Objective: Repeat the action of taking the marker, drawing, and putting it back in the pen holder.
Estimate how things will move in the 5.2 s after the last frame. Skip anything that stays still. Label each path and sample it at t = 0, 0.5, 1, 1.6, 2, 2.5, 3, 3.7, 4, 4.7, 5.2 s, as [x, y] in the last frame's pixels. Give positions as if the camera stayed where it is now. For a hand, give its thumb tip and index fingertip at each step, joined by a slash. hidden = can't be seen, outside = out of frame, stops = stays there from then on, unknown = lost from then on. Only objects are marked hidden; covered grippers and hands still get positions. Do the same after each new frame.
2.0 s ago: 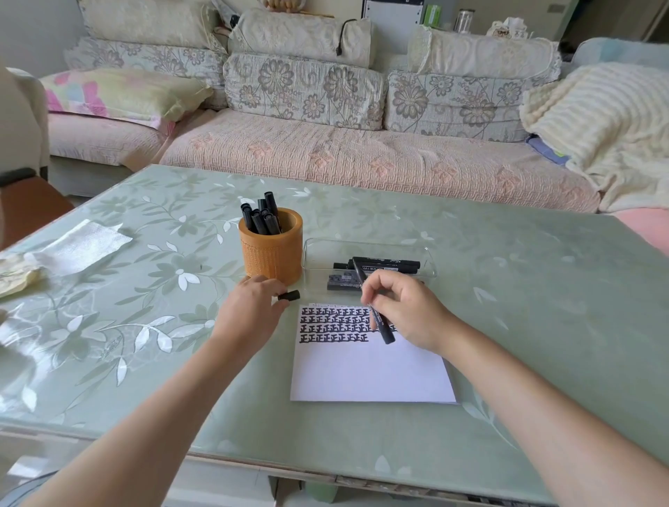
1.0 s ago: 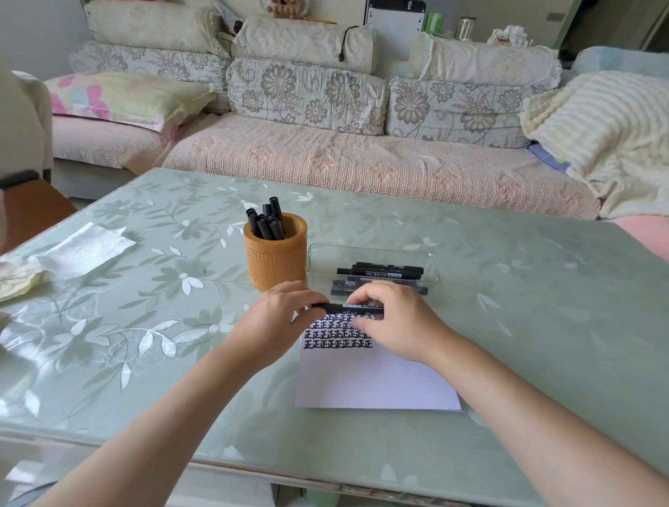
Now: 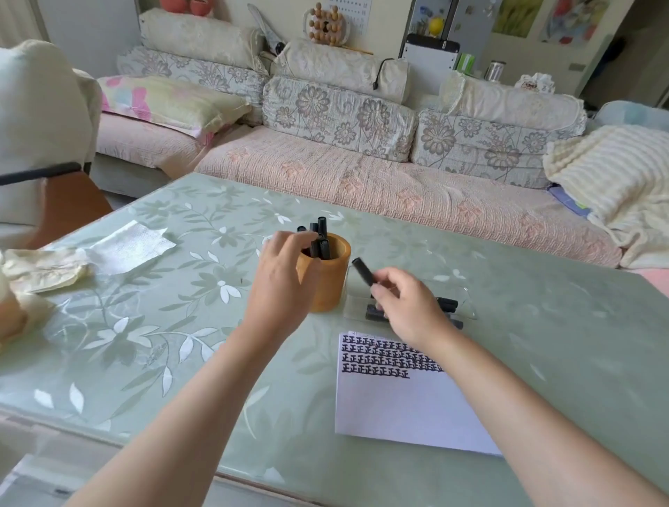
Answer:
black marker: [371, 279] [344, 232] hidden hidden hidden hidden hidden hidden hidden hidden hidden
black marker cap: [360, 266] [352, 209] hidden hidden hidden hidden hidden hidden hidden hidden hidden
black marker: hidden hidden hidden hidden [397, 294] [405, 291] [395, 307] [415, 334] [432, 334] [403, 347] [405, 345]
left hand: [315, 259]/[316, 236] [326, 250]/[309, 213] [325, 245]/[328, 206] [337, 238]/[331, 211] [363, 301]/[364, 289] [372, 373]/[365, 326] [372, 326]/[363, 303] [394, 345]/[394, 345] [399, 347]/[391, 346] [397, 346]/[387, 345] [399, 342]/[388, 340]
right hand: [373, 283]/[364, 282] [345, 228]/[343, 226] [337, 245]/[335, 259] [409, 281]/[397, 277] [416, 290]/[403, 291] [410, 301]/[412, 297] [398, 300]/[392, 301] [410, 342]/[415, 334] [426, 320]/[420, 326] [409, 347]/[402, 342] [413, 343]/[418, 353]

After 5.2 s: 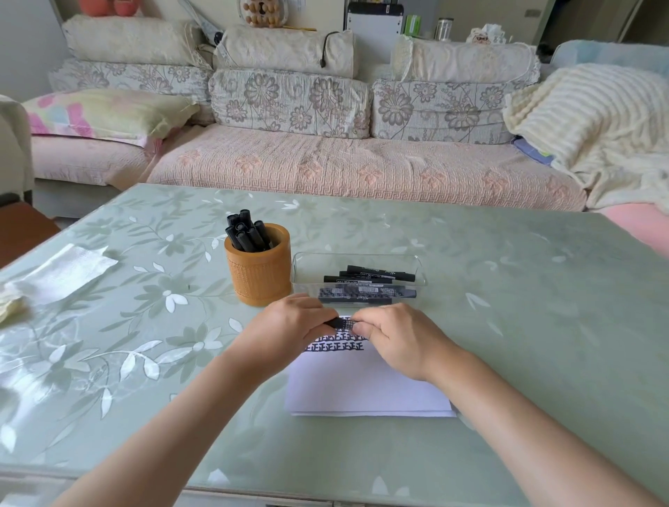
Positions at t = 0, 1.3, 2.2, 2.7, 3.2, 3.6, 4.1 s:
black marker: [348, 324] [394, 333] [394, 339] [392, 344] [396, 341] [399, 341] [386, 320]
black marker cap: [334, 323] [277, 310] [277, 310] [277, 310] [277, 310] [277, 310] hidden
left hand: [337, 323]/[332, 322] [347, 361]/[350, 355] [345, 385]/[355, 362] [346, 384]/[355, 361] [346, 383]/[356, 361] [346, 383]/[356, 360] [285, 319]/[293, 303]
right hand: [354, 321]/[362, 330] [377, 334]/[373, 319] [367, 339]/[382, 342] [367, 343]/[384, 345] [367, 343]/[384, 345] [372, 344]/[385, 343] [367, 323]/[351, 311]

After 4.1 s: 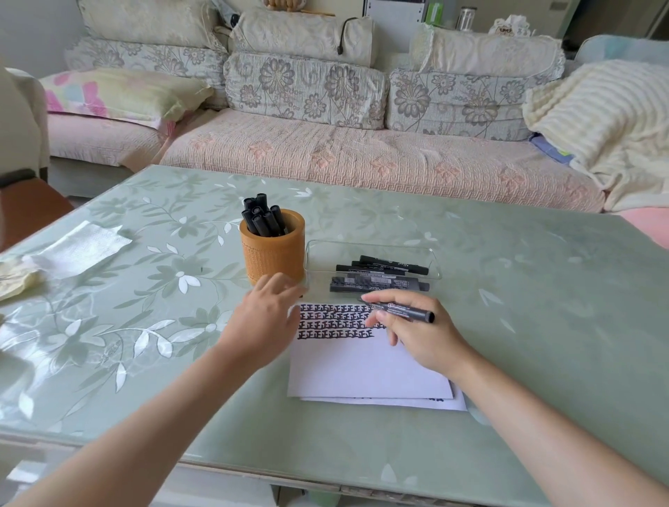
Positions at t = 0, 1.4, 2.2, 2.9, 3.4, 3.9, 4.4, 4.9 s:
black marker: [400, 310] [355, 305] [330, 281] [294, 202] hidden hidden hidden hidden
black marker cap: hidden [324, 303] [311, 274] [296, 179] hidden hidden hidden hidden
left hand: [298, 305]/[306, 289] [323, 307]/[334, 300] [317, 276]/[323, 270] [265, 233]/[252, 189] [280, 211]/[271, 178] [280, 220]/[283, 194] [326, 309]/[321, 285] [328, 346]/[322, 291]
right hand: [380, 313]/[365, 300] [358, 312]/[349, 299] [338, 284]/[325, 281] [293, 207]/[291, 203] [284, 217]/[290, 227] [359, 236]/[348, 234] [391, 260]/[381, 254] [376, 262]/[377, 263]

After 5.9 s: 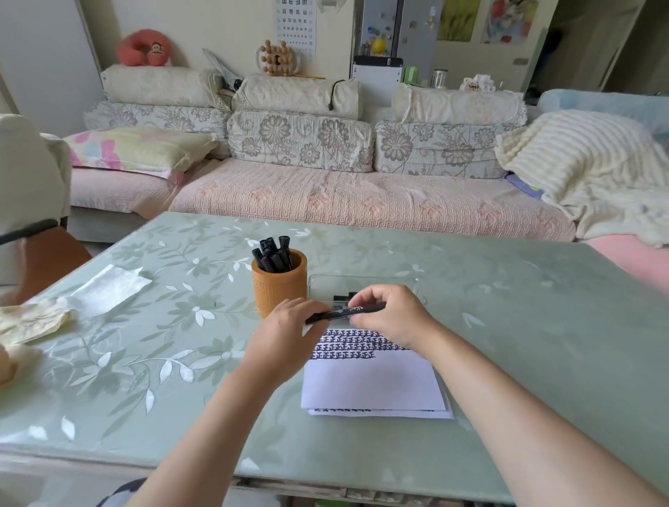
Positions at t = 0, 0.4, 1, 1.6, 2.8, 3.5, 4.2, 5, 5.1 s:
black marker: [348, 312] [366, 314] [356, 335] [355, 333] [367, 329] [409, 338] [410, 350] stops
black marker cap: hidden [357, 281] [345, 335] [343, 330] [298, 325] stops
left hand: [324, 320]/[330, 311] [349, 327]/[341, 341] [347, 340]/[347, 332] [343, 333]/[342, 330] [302, 322]/[300, 320] [373, 385]/[375, 379] [374, 389]/[375, 371] stops
right hand: [351, 320]/[351, 310] [361, 302]/[355, 310] [362, 335]/[378, 353] [360, 331]/[369, 346] [378, 332]/[362, 317] [389, 335]/[383, 331] [385, 350]/[399, 352] stops

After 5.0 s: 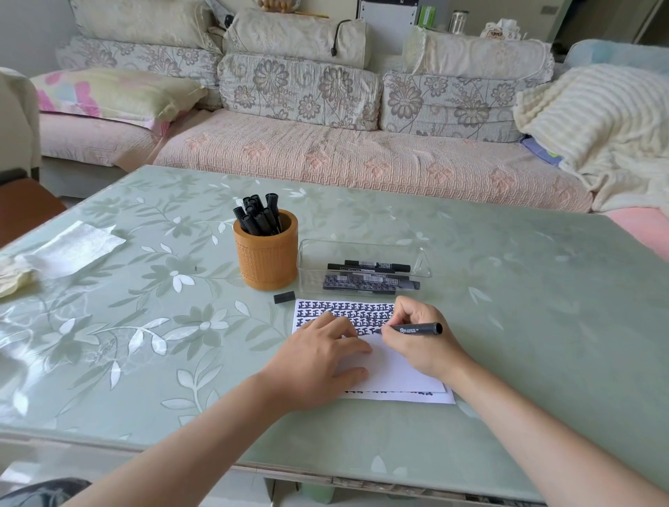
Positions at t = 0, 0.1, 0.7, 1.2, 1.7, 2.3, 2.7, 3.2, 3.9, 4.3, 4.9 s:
black marker: [411, 329] [413, 328] [410, 331] [408, 317] [367, 308] [352, 294] [344, 303] [335, 300] [325, 236] [289, 200] [283, 209]
black marker cap: [284, 297] [284, 297] [284, 297] [284, 297] [288, 298] [299, 293] [312, 302] [309, 299] [317, 211] [288, 177] [277, 198]
left hand: [367, 369]/[370, 349] [367, 369]/[370, 349] [367, 368]/[370, 347] [364, 367]/[370, 348] [286, 302]/[292, 290] [302, 298]/[306, 292] [317, 305]/[321, 297] [313, 302]/[313, 302] [245, 224]/[240, 197] [256, 231]/[233, 194] [262, 221]/[250, 187]
right hand: [384, 329]/[401, 331] [384, 327]/[402, 330] [382, 331]/[398, 334] [379, 318]/[385, 316] [374, 297]/[343, 291] [354, 300]/[348, 289] [347, 310]/[339, 300] [333, 305]/[333, 301] [325, 240]/[319, 235] [285, 204]/[286, 196] [277, 204]/[275, 183]

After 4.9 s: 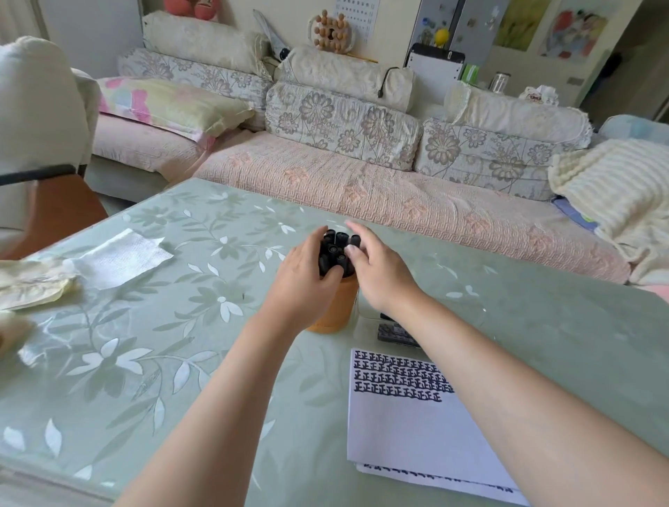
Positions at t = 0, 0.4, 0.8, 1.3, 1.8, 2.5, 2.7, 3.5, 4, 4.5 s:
black marker: hidden hidden hidden [418, 317] [411, 309] [400, 295] [412, 313] [424, 369] [425, 372] [423, 375]
left hand: [335, 262]/[326, 224] [335, 261]/[329, 225] [330, 263]/[329, 231] [387, 360]/[375, 336] [386, 390]/[376, 339] [382, 360]/[375, 325] [370, 339]/[365, 318] [411, 371]/[411, 359] [407, 372]/[394, 383] [404, 370]/[400, 374]
right hand: [350, 246]/[348, 222] [345, 253]/[336, 238] [411, 292]/[394, 286] [436, 313]/[421, 313] [396, 315]/[390, 307] [423, 307]/[420, 300] [446, 318]/[426, 303] [435, 372]/[422, 369] [439, 381]/[441, 377] [440, 381]/[441, 380]

